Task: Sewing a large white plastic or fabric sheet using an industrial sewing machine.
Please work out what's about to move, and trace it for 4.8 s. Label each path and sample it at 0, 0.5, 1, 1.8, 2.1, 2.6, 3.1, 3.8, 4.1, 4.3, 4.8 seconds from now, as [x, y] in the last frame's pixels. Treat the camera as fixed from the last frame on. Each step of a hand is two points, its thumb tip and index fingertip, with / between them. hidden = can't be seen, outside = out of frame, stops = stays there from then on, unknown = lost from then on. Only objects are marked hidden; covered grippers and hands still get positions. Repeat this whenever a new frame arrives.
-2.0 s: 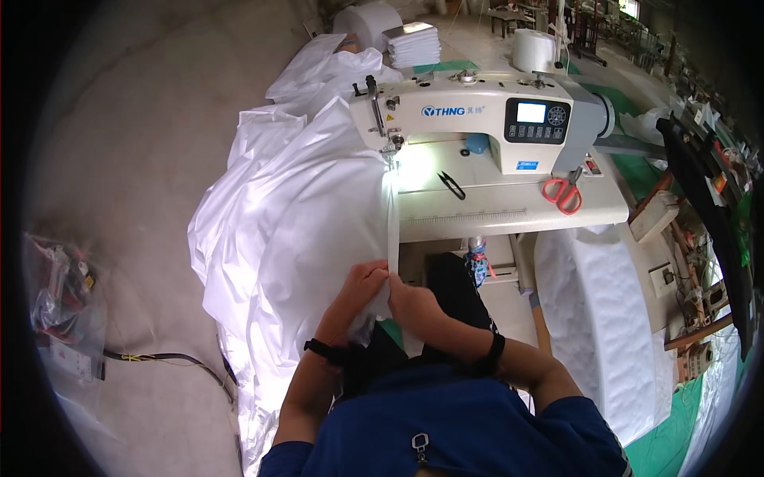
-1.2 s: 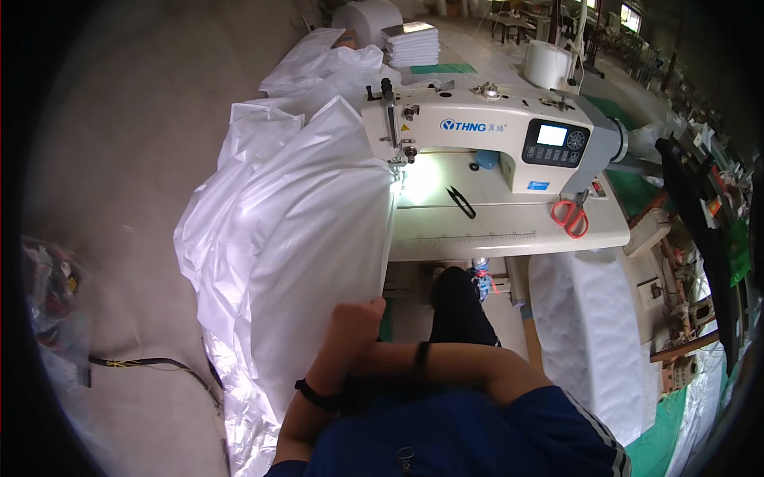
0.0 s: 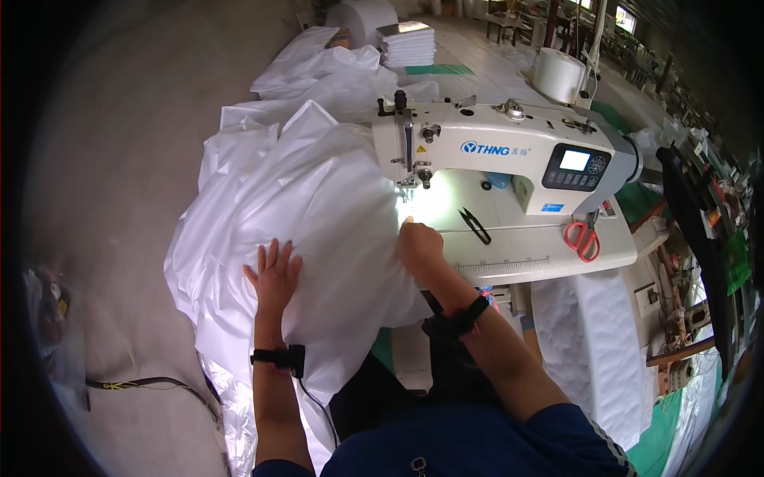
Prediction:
large white woven plastic sheet: [292, 233] [284, 233] [290, 234] [293, 252] [297, 244] [298, 255] [298, 252] [294, 247] [288, 240] [284, 243] [280, 256]
left hand: [297, 262]/[288, 244] [296, 233]/[285, 223] [251, 336]/[250, 332] [229, 258]/[214, 237] [325, 378]/[299, 383] [402, 309]/[391, 307] [410, 298]/[412, 279] [413, 286]/[408, 287] [392, 291]/[393, 290] [394, 299]/[393, 299] [413, 292]/[407, 296]
right hand: [407, 229]/[412, 233] [398, 250]/[407, 244] [405, 279]/[403, 281] [373, 287]/[378, 266] [343, 317]/[337, 301] [384, 354]/[381, 348] [420, 275]/[428, 268] [433, 285]/[433, 286] [351, 314]/[349, 307] [375, 342]/[368, 333] [403, 230]/[410, 226]

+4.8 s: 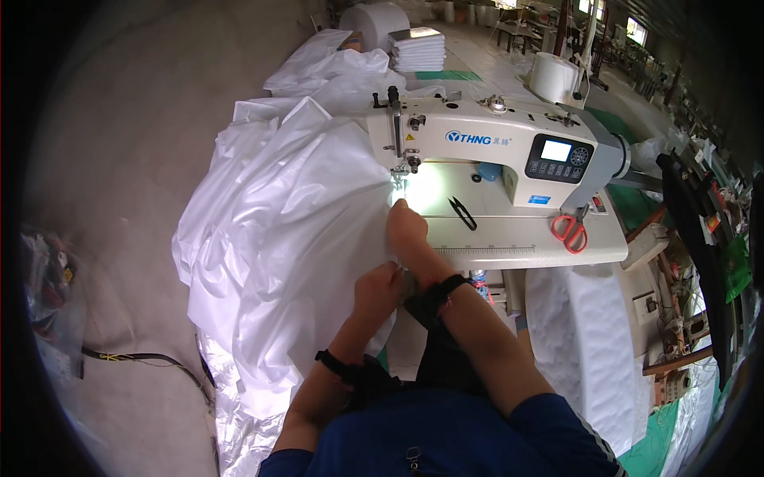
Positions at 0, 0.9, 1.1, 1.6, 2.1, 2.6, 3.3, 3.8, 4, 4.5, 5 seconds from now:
large white woven plastic sheet: [281, 233] [287, 215] [280, 214] [280, 220] [279, 220] [274, 220] [267, 232] [269, 241] [271, 239] [282, 258] [264, 263]
black thread snips: [463, 213] [463, 213] [463, 213] [463, 213] [463, 213] [457, 207] [458, 203] [392, 200] [387, 194] [417, 201] [451, 209]
left hand: [399, 271]/[394, 275] [323, 216]/[316, 204] [322, 200]/[315, 187] [382, 236]/[387, 217] [379, 231]/[369, 209] [382, 224]/[364, 197] [359, 194]/[348, 187] [348, 199]/[345, 197] [347, 195]/[344, 193] [288, 340]/[294, 331] [264, 340]/[274, 335]
right hand: [395, 217]/[402, 214] [400, 220]/[407, 205] [397, 217]/[404, 205] [399, 223]/[404, 211] [401, 230]/[403, 219] [449, 217]/[455, 211] [459, 222]/[462, 215] [398, 214]/[400, 206] [393, 209]/[397, 200] [392, 202]/[414, 177] [277, 309]/[268, 294]

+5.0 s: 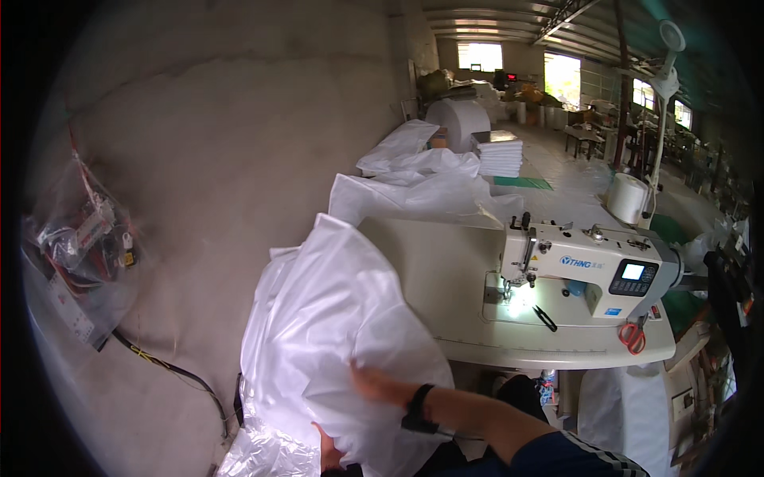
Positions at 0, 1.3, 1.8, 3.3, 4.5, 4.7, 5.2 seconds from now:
large white woven plastic sheet: [334, 334] [338, 92] [405, 180] stops
large white woven plastic sheet: hidden hidden hidden [364, 438] [367, 426] [354, 423] [356, 424]
left hand: [329, 405]/[338, 402] [353, 182]/[344, 165] [357, 323]/[359, 318] [328, 397]/[325, 398] [323, 380]/[326, 384] [320, 389]/[318, 389] [359, 386]/[353, 378]
right hand: [357, 382]/[350, 366] [471, 338]/[472, 327] [478, 337]/[478, 330] [471, 364]/[460, 330] [473, 360]/[461, 326] [460, 361]/[447, 326] [407, 395]/[397, 354]

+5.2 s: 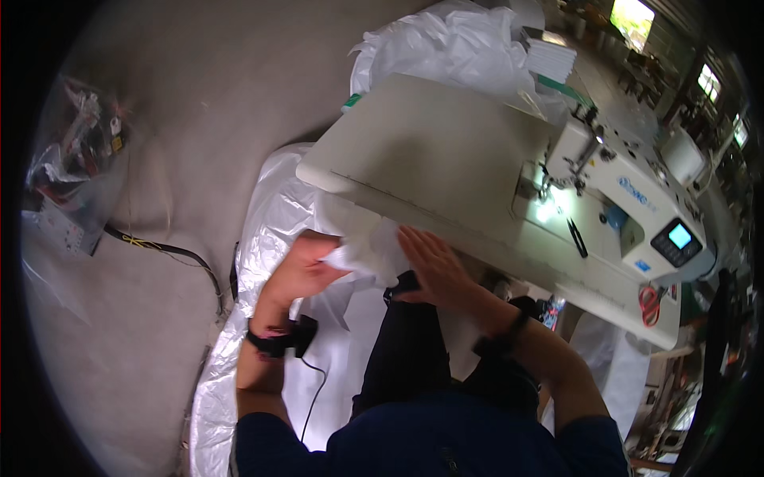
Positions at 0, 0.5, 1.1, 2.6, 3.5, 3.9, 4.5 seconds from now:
large white woven plastic sheet: [340, 322] [264, 317] [323, 290] [439, 288] [427, 284] [428, 287] [439, 283]
clear plastic liner sheet: [263, 256] [263, 256] [263, 256] [263, 256] [263, 256] [263, 206] [272, 243]
left hand: [352, 271]/[345, 259] [67, 201]/[58, 172] [244, 45]/[252, 47] [417, 190]/[401, 170] [340, 218]/[329, 215] [322, 243]/[321, 240] [365, 277]/[365, 273]
right hand: [408, 287]/[406, 233] [362, 243]/[380, 246] [420, 275]/[432, 236] [474, 189]/[483, 172] [442, 184]/[449, 158] stops

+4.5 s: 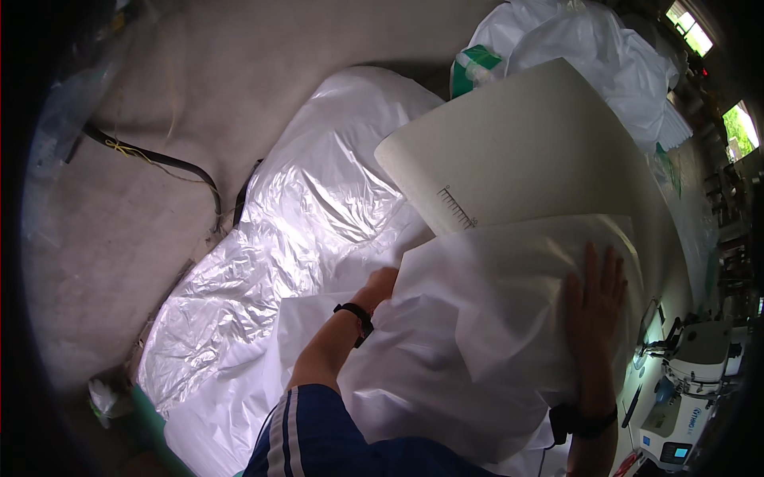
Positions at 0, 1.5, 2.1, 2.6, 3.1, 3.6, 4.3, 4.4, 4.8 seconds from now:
large white woven plastic sheet: [477, 340] [474, 380] [474, 380] [474, 380] [474, 380] [474, 380] [479, 377] [473, 380] [477, 402]
clear plastic liner sheet: [292, 244] [350, 211] [529, 375] [508, 348] [497, 315] [485, 302] [488, 319] [477, 327] [491, 356]
left hand: [394, 273]/[396, 266] [494, 329]/[512, 329] outside [564, 304]/[578, 254] [536, 269]/[544, 232] [526, 160]/[509, 141] [608, 286]/[605, 246] [607, 322]/[615, 283] [607, 335]/[621, 306]
right hand: [575, 280]/[595, 248] [552, 309]/[454, 304] [670, 451]/[694, 431] outside outside [573, 394]/[579, 396] [510, 451]/[513, 448] [474, 457]/[476, 452] [580, 406]/[596, 391]

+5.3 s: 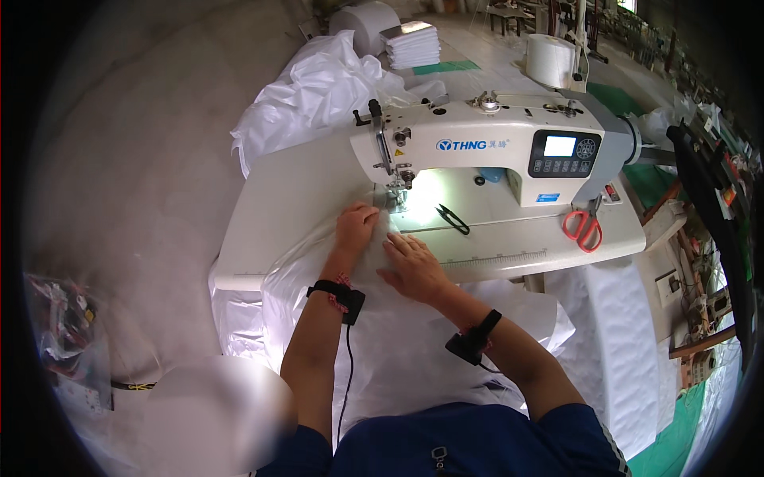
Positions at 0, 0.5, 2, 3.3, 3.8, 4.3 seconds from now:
clear plastic liner sheet: [376, 316] [374, 318] [385, 309] [382, 307] [382, 307] [390, 325]
left hand: [377, 215]/[375, 210] [373, 209]/[373, 209] [391, 201]/[393, 211] [394, 215]/[395, 207] [376, 223]/[381, 216] [408, 284]/[405, 276]
right hand: [384, 271]/[389, 243] [385, 262]/[396, 245] [405, 238]/[402, 210] [392, 231]/[393, 232] [406, 250]/[408, 240] [419, 272]/[410, 273]

